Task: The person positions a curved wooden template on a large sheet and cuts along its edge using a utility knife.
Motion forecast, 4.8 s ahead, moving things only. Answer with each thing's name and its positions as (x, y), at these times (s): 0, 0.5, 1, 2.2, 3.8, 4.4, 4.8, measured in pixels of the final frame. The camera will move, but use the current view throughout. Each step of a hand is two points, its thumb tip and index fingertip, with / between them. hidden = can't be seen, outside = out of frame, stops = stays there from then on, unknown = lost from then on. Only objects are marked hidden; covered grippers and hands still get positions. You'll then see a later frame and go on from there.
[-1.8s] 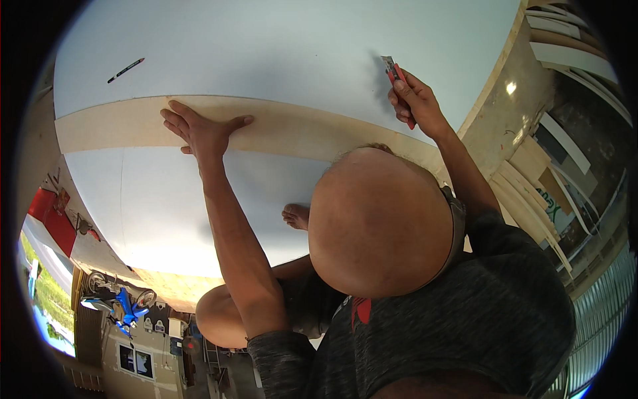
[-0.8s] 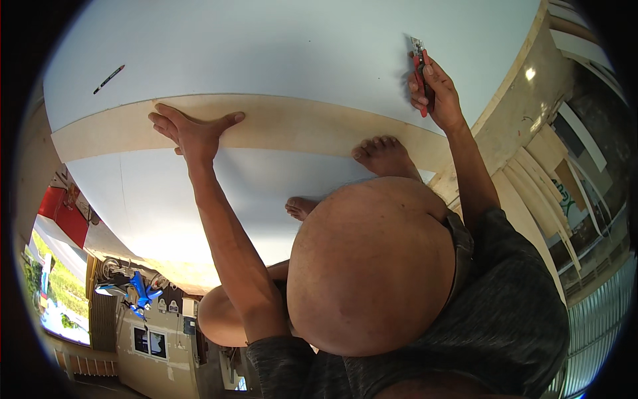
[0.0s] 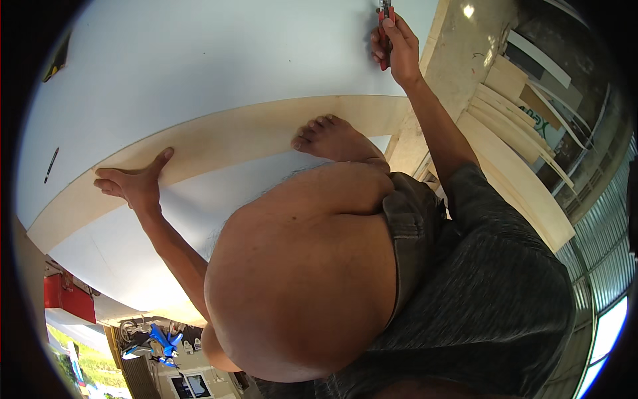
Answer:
red utility knife: (385, 28) (380, 26) (207, 106) (197, 121) (246, 112) (261, 109) (270, 110)
left hand: (167, 150)/(99, 174) (181, 141)/(107, 164) (180, 140)/(105, 166) (185, 138)/(106, 163) (180, 141)/(106, 165) (177, 142)/(105, 167) unknown
right hand: (389, 19)/(378, 13) (376, 24)/(365, 14) (215, 120)/(209, 107) (225, 124)/(193, 108) (276, 128)/(242, 103) (295, 134)/(255, 101) (303, 136)/(265, 101)

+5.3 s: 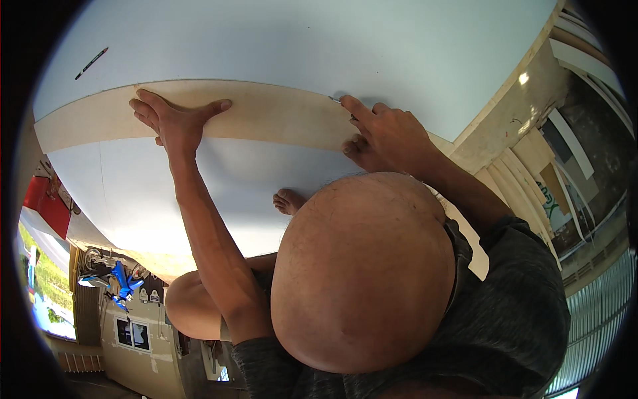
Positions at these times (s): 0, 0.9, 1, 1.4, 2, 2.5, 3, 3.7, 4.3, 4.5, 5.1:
red utility knife: (350, 111) (266, 91) (264, 91) (297, 97) (227, 83) (207, 82) (202, 84) (230, 87) (262, 91) (279, 95) (196, 75)
right hand: (359, 146)/(346, 102) (281, 99)/(265, 77) (278, 104)/(265, 81) (311, 113)/(294, 85) (236, 92)/(223, 68) (222, 94)/(207, 72) (223, 99)/(209, 78) (246, 103)/(232, 78) (274, 104)/(264, 80) (291, 106)/(278, 82) (199, 84)/(196, 65)

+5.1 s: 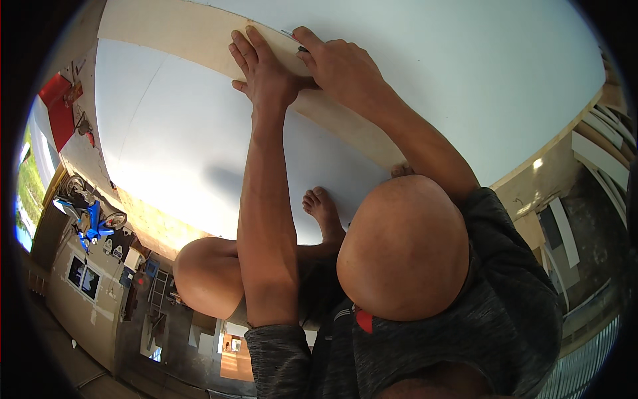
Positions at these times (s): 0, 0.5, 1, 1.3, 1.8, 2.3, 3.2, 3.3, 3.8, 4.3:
red utility knife: (302, 48) (311, 53) (349, 64) (439, 133) (404, 137) (407, 140) (418, 153) (419, 155) (426, 161) (434, 171)
left hand: (322, 78)/(248, 34) (310, 65)/(260, 29) (312, 87)/(235, 39) (310, 87)/(233, 37) unknown
right hand: (303, 57)/(305, 40) (317, 58)/(311, 38) (352, 81)/(351, 62) (435, 140)/(438, 122) (404, 146)/(402, 125) (407, 150)/(405, 130) (415, 168)/(419, 145) (417, 169)/(420, 146) (426, 172)/(425, 152) (433, 179)/(435, 161)

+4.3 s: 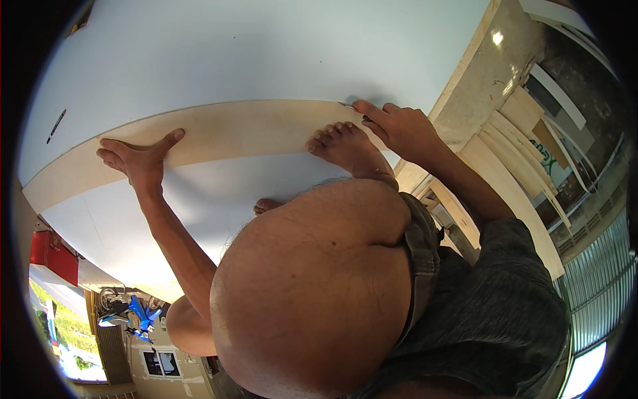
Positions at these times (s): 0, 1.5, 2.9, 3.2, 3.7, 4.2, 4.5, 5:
red utility knife: (364, 116) (265, 104) (290, 109) (303, 109) (330, 112) (350, 113) (370, 114) (292, 109)
right hand: (368, 125)/(359, 105) (271, 115)/(255, 94) (312, 139)/(283, 100) (317, 142)/(298, 102) (337, 130)/(325, 101) (358, 124)/(345, 102) (374, 126)/(365, 105) (308, 136)/(282, 98)

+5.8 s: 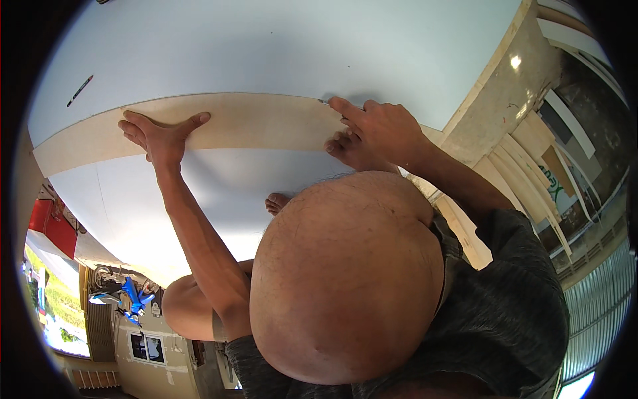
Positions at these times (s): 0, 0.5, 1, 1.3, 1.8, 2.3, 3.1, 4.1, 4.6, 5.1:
red utility knife: (341, 113) (367, 118) (327, 104) (286, 103) (305, 108) (298, 95) (274, 101) (292, 103) (316, 108) (326, 106)
right hand: (345, 138)/(334, 104) (376, 131)/(363, 105) (337, 118)/(322, 90) (293, 115)/(279, 90) (322, 138)/(301, 97) (307, 115)/(293, 85) (287, 115)/(276, 89) (304, 115)/(290, 91) (330, 142)/(312, 98) (335, 127)/(323, 93)

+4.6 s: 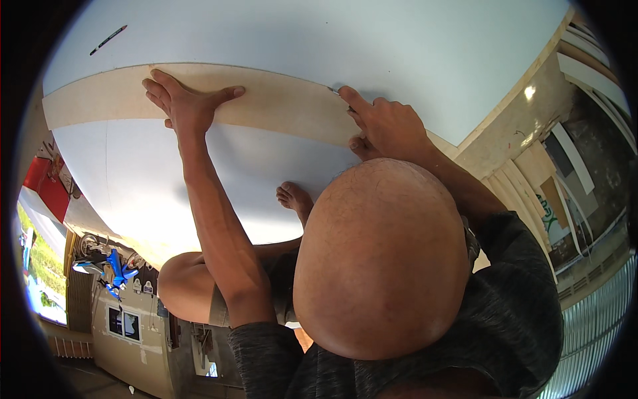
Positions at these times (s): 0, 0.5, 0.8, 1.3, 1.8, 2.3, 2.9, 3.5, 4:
red utility knife: (349, 104) (359, 103) (348, 104) (351, 104) (380, 116) (376, 112) (370, 113) (382, 118) (361, 108)
right hand: (356, 139)/(347, 93) (363, 125)/(359, 90) (358, 134)/(347, 93) (358, 131)/(348, 95) (379, 125)/(372, 103) (379, 125)/(372, 102) (365, 137)/(363, 105) (383, 135)/(379, 104) (362, 136)/(357, 100)

